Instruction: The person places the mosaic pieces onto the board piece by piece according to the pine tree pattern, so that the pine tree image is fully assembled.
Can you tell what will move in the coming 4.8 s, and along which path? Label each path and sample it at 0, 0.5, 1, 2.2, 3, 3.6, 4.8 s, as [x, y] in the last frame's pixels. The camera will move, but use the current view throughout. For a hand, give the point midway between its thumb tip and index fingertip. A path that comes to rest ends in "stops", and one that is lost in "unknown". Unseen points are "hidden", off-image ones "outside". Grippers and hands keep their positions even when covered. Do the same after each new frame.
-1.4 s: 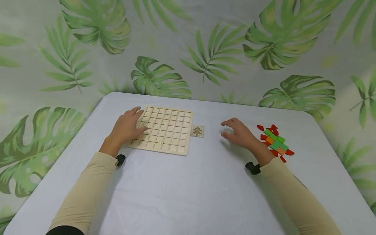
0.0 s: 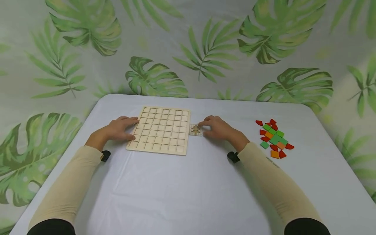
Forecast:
wooden grid board: [161, 130] [161, 130] [161, 130] [167, 131] [172, 131] [176, 131] [187, 133]
pine tree pattern card: [196, 130] [196, 130] [197, 130] [208, 131] [211, 132] [214, 132] [223, 133]
left hand: [141, 129] [140, 129] [140, 130] [147, 131] [151, 132] [156, 133] [165, 134]
right hand: [203, 129] [201, 130] [202, 130] [213, 131] [216, 132] [218, 132] [228, 132]

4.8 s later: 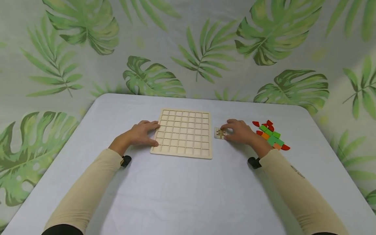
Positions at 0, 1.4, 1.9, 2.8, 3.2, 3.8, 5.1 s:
wooden grid board: [184, 133] [189, 135] [196, 136] [200, 137] [205, 138] [207, 140] [212, 139]
pine tree pattern card: [220, 133] [231, 137] [234, 137] [237, 138] [240, 138] [242, 140] [249, 140]
left hand: [162, 134] [168, 136] [174, 137] [178, 138] [183, 139] [186, 139] [188, 140]
right hand: [224, 133] [235, 137] [237, 137] [241, 138] [245, 139] [246, 139] [252, 140]

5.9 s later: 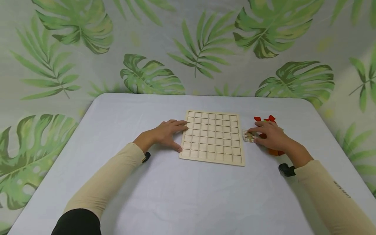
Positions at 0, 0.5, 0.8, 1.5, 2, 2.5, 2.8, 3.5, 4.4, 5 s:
right hand: [253, 136] [253, 135] [252, 135] [252, 135] [251, 130] [253, 129] [249, 131] [245, 134] [277, 124] [274, 120]

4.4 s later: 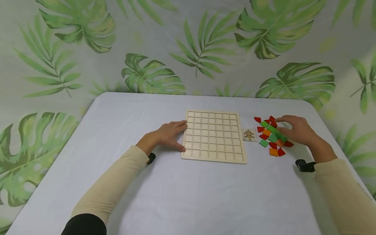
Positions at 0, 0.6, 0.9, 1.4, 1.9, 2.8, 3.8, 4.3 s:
right hand: [277, 125] [275, 120] [272, 119] [269, 122] stops

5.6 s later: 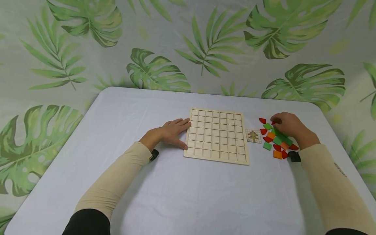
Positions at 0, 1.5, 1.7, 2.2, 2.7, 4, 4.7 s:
red triangle mosaic piece: [273, 123] [248, 117] [241, 118] [224, 114] [220, 114] [217, 115] [216, 115]
right hand: [274, 123] [249, 117] [242, 117] [226, 114] [222, 114] [221, 114] [219, 114]

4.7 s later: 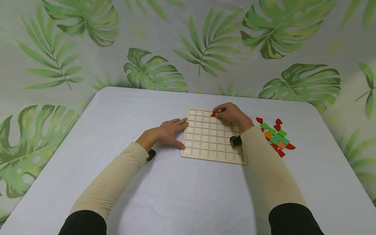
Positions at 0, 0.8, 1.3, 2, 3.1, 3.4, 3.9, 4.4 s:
right hand: [217, 114] [216, 114] [220, 111] [243, 115] [277, 127] [272, 125] [266, 125] [265, 126]

